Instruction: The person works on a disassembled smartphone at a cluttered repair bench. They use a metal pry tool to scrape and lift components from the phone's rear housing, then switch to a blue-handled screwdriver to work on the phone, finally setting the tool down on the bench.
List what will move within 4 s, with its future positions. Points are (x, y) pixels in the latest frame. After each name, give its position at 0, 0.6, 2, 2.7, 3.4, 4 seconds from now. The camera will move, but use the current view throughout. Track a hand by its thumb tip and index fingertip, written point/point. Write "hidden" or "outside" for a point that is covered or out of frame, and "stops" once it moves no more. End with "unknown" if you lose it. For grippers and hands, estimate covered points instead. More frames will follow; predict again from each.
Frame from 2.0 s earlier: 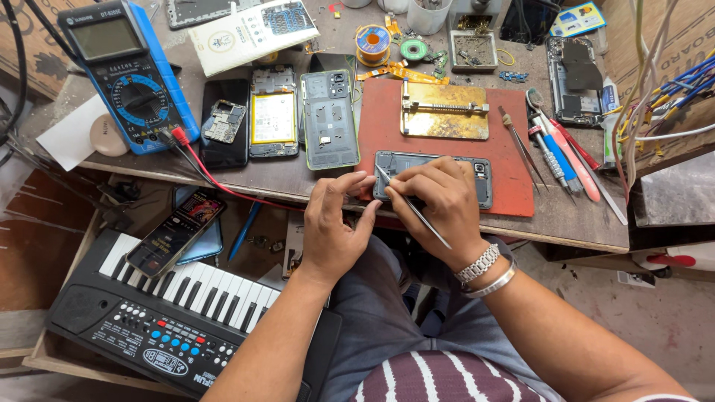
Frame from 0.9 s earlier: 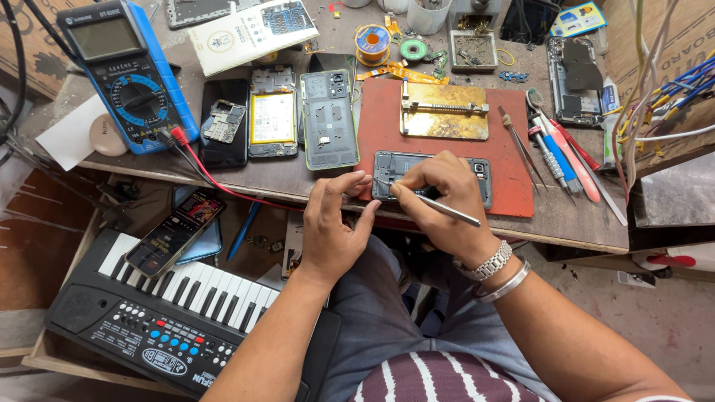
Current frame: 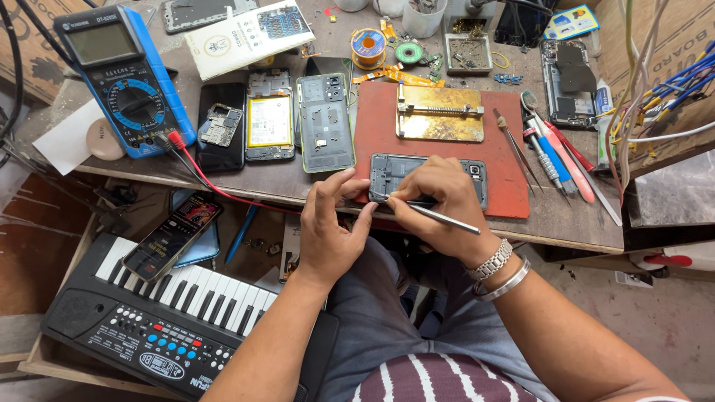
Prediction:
silver metal tweezers (pry tool): (431, 213) (429, 221) (435, 213) (443, 195) (443, 175) (433, 153)
right hand: (394, 203)/(405, 200) (395, 209)/(407, 207) (399, 211)/(405, 204) (406, 203)/(409, 196) (402, 189)/(408, 190) (397, 174)/(411, 179)

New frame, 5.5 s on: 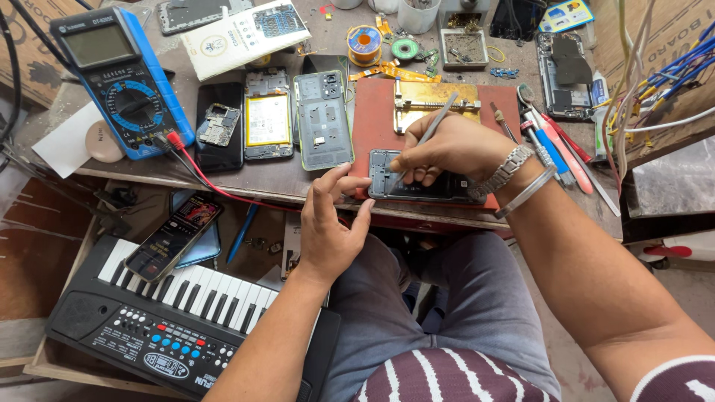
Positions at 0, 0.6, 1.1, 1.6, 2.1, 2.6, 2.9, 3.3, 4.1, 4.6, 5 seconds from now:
silver metal tweezers (pry tool): (428, 136) (430, 135) (502, 218) (561, 174) (554, 167) (575, 158) (584, 164) (597, 168) (594, 165) (535, 147) (529, 144)
left hand: (371, 202)/(347, 166) (371, 202)/(349, 166) (378, 198)/(361, 177) (359, 176)/(345, 155) (353, 163)/(348, 139) (351, 148)/(351, 137) (349, 157)/(355, 149) (356, 143)/(359, 134) (362, 160)/(358, 142) (357, 167)/(349, 149) (355, 168)/(343, 145)
right hand: (394, 163)/(412, 165) (396, 159)/(412, 164) (478, 211)/(482, 216) (528, 145)/(531, 148) (512, 132)/(517, 137) (541, 103)/(533, 95) (535, 104)/(535, 96) (570, 110)/(546, 94) (572, 119)/(568, 103) (526, 149)/(537, 129) (563, 146)/(564, 136)

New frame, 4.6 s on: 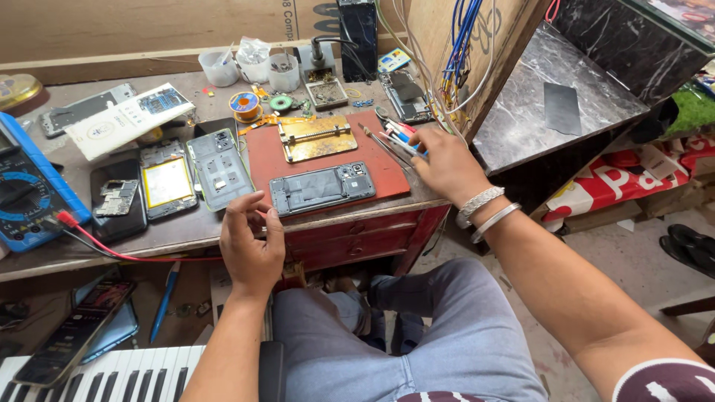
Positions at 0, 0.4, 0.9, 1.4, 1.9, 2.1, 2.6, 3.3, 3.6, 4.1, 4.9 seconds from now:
blue-handled screwdriver-like tool: (402, 136) (402, 136) (412, 144) (418, 133) (397, 168) (336, 137) (303, 144) (296, 165) (298, 166) (298, 165) (298, 159)
left hand: (272, 210)/(258, 195) (271, 212)/(252, 192) (272, 214)/(255, 194) (276, 212)/(262, 194) (288, 213)/(270, 194) (303, 215)/(266, 193) (314, 227)/(271, 204) (317, 226)/(263, 198) stops
right hand: (407, 156)/(409, 139) (433, 145)/(431, 139) (427, 153)/(434, 151) (439, 139)/(441, 143) (400, 173)/(394, 162) (342, 158)/(329, 152) (314, 183)/(308, 173) (316, 204)/(310, 190) (318, 205)/(314, 192) (321, 202)/(310, 190) (322, 196)/(308, 185)

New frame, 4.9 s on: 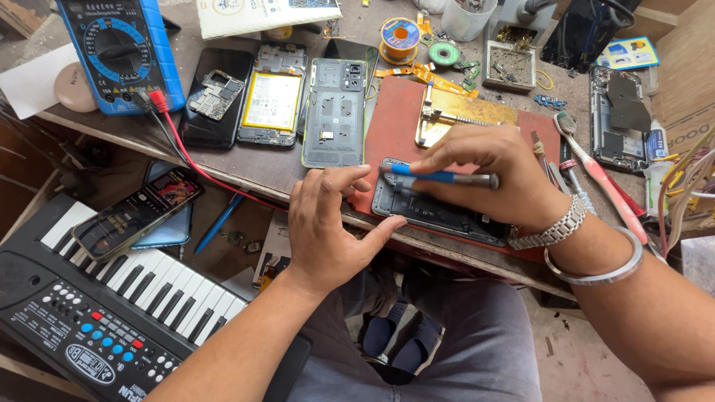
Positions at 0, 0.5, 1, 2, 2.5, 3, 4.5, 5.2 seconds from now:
blue-handled screwdriver-like tool: (440, 175) (441, 166) (440, 171) (443, 159) (439, 163) (440, 164) (437, 166) (440, 156)
right hand: (426, 193)/(417, 174) (423, 183)/(421, 163) (419, 181)/(423, 164) (418, 166)/(426, 151) (416, 171)/(423, 156) (413, 174)/(419, 159) (414, 174)/(421, 159) (417, 164)/(423, 157)

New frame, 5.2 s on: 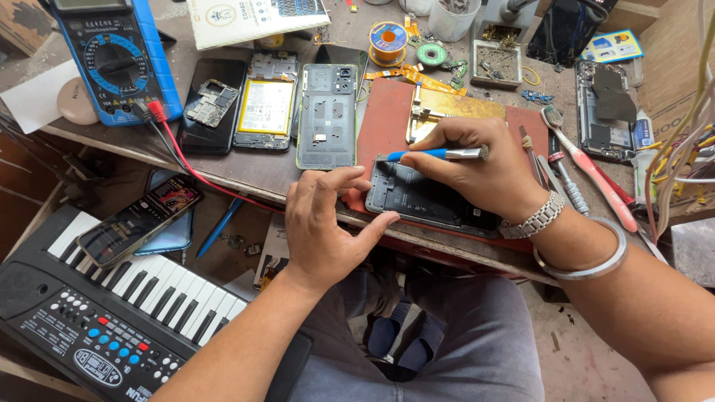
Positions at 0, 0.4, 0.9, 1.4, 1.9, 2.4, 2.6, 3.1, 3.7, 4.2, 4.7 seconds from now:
blue-handled screwdriver-like tool: (433, 154) (445, 146) (433, 149) (443, 143) (442, 146) (462, 140) (457, 145) (502, 114) (470, 132) (469, 137) (441, 145)
right hand: (411, 163)/(417, 155) (421, 150)/(429, 155) (416, 157)/(419, 150) (416, 155)/(419, 152) (422, 153)/(424, 151) (430, 154)/(441, 157) (433, 155)/(446, 155) (461, 124)/(475, 125) (456, 152)/(453, 143) (448, 159)/(442, 147) (425, 163)/(423, 147)

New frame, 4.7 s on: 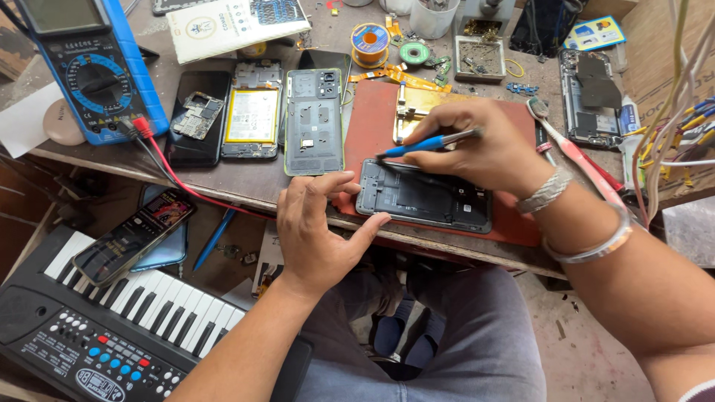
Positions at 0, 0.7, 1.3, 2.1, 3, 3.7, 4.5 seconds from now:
blue-handled screwdriver-like tool: (430, 143) (413, 163) (414, 157) (416, 184) (418, 180) (418, 190) (422, 186)
right hand: (415, 161)/(413, 146) (406, 174)/(395, 161) (403, 175)/(394, 158) (408, 195)/(397, 180) (411, 201)/(403, 189) (414, 206)/(401, 196) (415, 205)/(410, 195)

